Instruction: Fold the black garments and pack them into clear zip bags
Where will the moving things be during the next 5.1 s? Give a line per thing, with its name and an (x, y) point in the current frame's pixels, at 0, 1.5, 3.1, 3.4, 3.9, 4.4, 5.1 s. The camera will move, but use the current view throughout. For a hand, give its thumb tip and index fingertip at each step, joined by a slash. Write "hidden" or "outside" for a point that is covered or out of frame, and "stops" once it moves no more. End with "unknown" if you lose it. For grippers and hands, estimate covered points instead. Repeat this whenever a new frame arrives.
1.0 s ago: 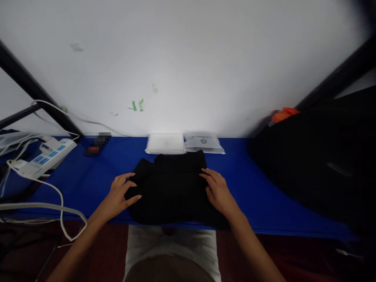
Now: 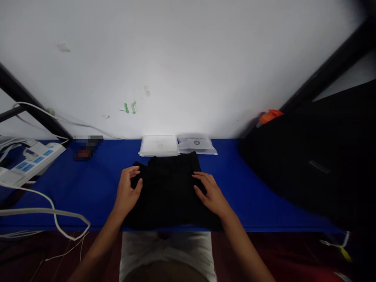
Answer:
black sock: (167, 180) (184, 198) (172, 187) (171, 181) hidden hidden hidden
clear zip bag with logo: (159, 145) (160, 144) (167, 179) (162, 178) (160, 190) (162, 186) (196, 137)
left hand: (142, 177)/(140, 168) (150, 155)/(154, 153) (153, 199)/(166, 191) (146, 196)/(154, 198) (132, 191)/(135, 195) (144, 195)/(145, 192) (137, 228)/(144, 215)
right hand: (195, 186)/(191, 176) (197, 212)/(181, 201) (167, 190)/(159, 179) (155, 204)/(152, 197) (185, 184)/(180, 183) (186, 187)/(173, 179) (197, 177)/(187, 167)

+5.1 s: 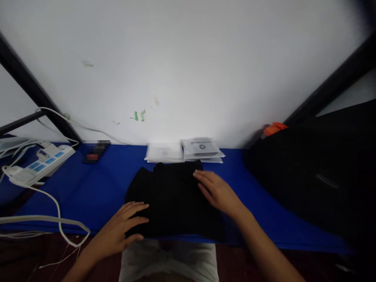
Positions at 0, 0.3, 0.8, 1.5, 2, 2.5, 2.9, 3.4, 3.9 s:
black sock: (173, 219) (173, 219) (173, 214) (172, 192) (177, 176) (175, 186) (168, 186) (167, 189) (163, 185)
left hand: (141, 235)/(149, 221) (132, 232)/(139, 222) (131, 209)/(134, 212) (139, 184)/(139, 187) (158, 167)/(160, 165) (143, 185)/(149, 183) (136, 176)/(138, 178) (138, 193)/(139, 183) (132, 169)/(124, 160)
right hand: (202, 186)/(193, 175) (210, 234)/(204, 225) (213, 202)/(207, 200) (205, 179)/(202, 177) (199, 164)/(196, 164) (207, 196)/(203, 197) (193, 191)/(188, 190) (196, 192)/(191, 189) (197, 191)/(194, 183)

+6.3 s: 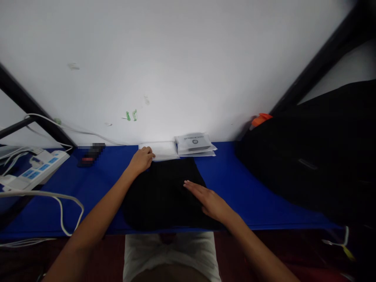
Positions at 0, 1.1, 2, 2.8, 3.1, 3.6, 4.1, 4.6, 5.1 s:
black sock: (193, 196) (176, 195) hidden hidden hidden hidden hidden hidden hidden
black sock: hidden hidden hidden (166, 213) (166, 213) (165, 202) (171, 175) (170, 194) (163, 193)
clear zip bag with logo: (158, 150) (171, 184) (164, 188) (193, 139) stops
left hand: (150, 158)/(155, 158) (157, 204)/(170, 200) (147, 199)/(153, 200) (141, 225)/(148, 210) (134, 221)/(140, 220) (130, 186)/(129, 190) (151, 167)/(153, 165) (142, 193)/(143, 191) (128, 186)/(128, 190)
right hand: (208, 205)/(184, 184) (180, 198)/(168, 189) (186, 193)/(178, 181) (205, 152)/(198, 140) (194, 213)/(187, 196) (203, 193)/(198, 192) (191, 163)/(186, 160) (202, 202)/(197, 204) (193, 196)/(189, 195)

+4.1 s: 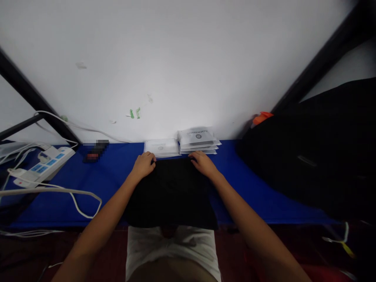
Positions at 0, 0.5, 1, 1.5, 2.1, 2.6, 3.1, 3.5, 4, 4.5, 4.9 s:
black sock: (173, 170) (173, 187) (166, 186) (164, 187) (159, 187) (151, 180) (164, 185) (165, 184) (177, 187) (181, 188) (184, 188)
left hand: (154, 162)/(156, 160) (145, 186)/(146, 185) (132, 180)/(132, 183) (134, 194)/(133, 185) (127, 184)/(126, 182) (122, 163)/(114, 160) (148, 178)/(148, 176) (145, 178)/(140, 179) (172, 191)/(176, 184) (178, 193)/(182, 185) (154, 154)/(156, 153)
right hand: (193, 159)/(187, 156) (203, 195)/(198, 197) (194, 190)/(190, 189) (192, 190)/(189, 191) (191, 193)/(187, 181) (189, 198)/(183, 183) (191, 197)/(185, 182) (192, 196)/(188, 180) (193, 195)/(188, 181) (187, 192)/(177, 181) (192, 194)/(175, 182)

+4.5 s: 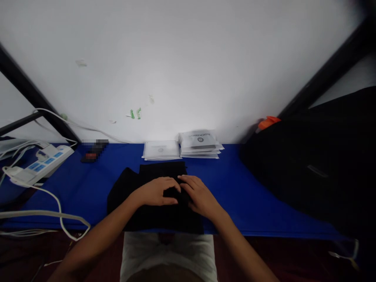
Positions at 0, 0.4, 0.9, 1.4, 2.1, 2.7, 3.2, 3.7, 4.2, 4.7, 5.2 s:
black sock: (180, 195) (184, 194) (182, 192) (180, 190) (176, 193) (172, 191) (172, 189) (173, 183) (173, 174) hidden hidden
clear zip bag with logo: (161, 150) (162, 150) (157, 152) (154, 159) (150, 167) (155, 174) (157, 174) (167, 176) (168, 176) (163, 175) (163, 181)
left hand: (176, 200)/(180, 192) (153, 157)/(156, 155) (148, 159)/(155, 154) (148, 173)/(156, 160) (148, 192)/(159, 170) (156, 204)/(171, 177) (154, 202)/(169, 175) (157, 198)/(170, 183) (154, 189)/(159, 192) (148, 187)/(150, 191) (152, 200)/(156, 194)
right hand: (186, 198)/(176, 187) (191, 202)/(174, 188) (188, 200)/(169, 185) (186, 192)/(171, 184) (176, 190)/(165, 182) (166, 195)/(158, 188) (169, 187)/(162, 179) unknown

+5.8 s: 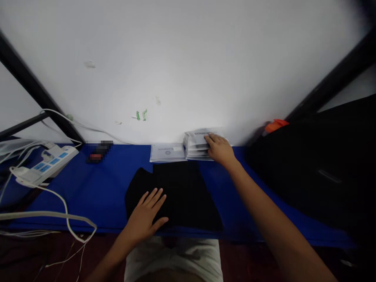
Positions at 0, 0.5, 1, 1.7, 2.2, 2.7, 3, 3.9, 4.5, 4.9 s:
black sock: (175, 205) (175, 205) (175, 205) (173, 194) (174, 189) (162, 193) (163, 195) (171, 190) (170, 189) (191, 194)
left hand: (166, 217)/(168, 195) (168, 214)/(169, 193) (155, 228)/(155, 209) (145, 181)/(144, 172) (152, 182)/(152, 183) (133, 180)/(134, 179) (129, 198)/(128, 203) (157, 187)/(156, 172) (150, 184)/(148, 181) (202, 226)/(198, 199)
right hand: (211, 147)/(205, 136) (212, 150)/(207, 140) (204, 171)/(199, 156) (205, 182)/(199, 176) (204, 176)/(198, 175) (196, 200)/(191, 199) (195, 199)/(193, 198) (190, 209)/(185, 203) (195, 205)/(190, 200) (202, 205)/(201, 204)

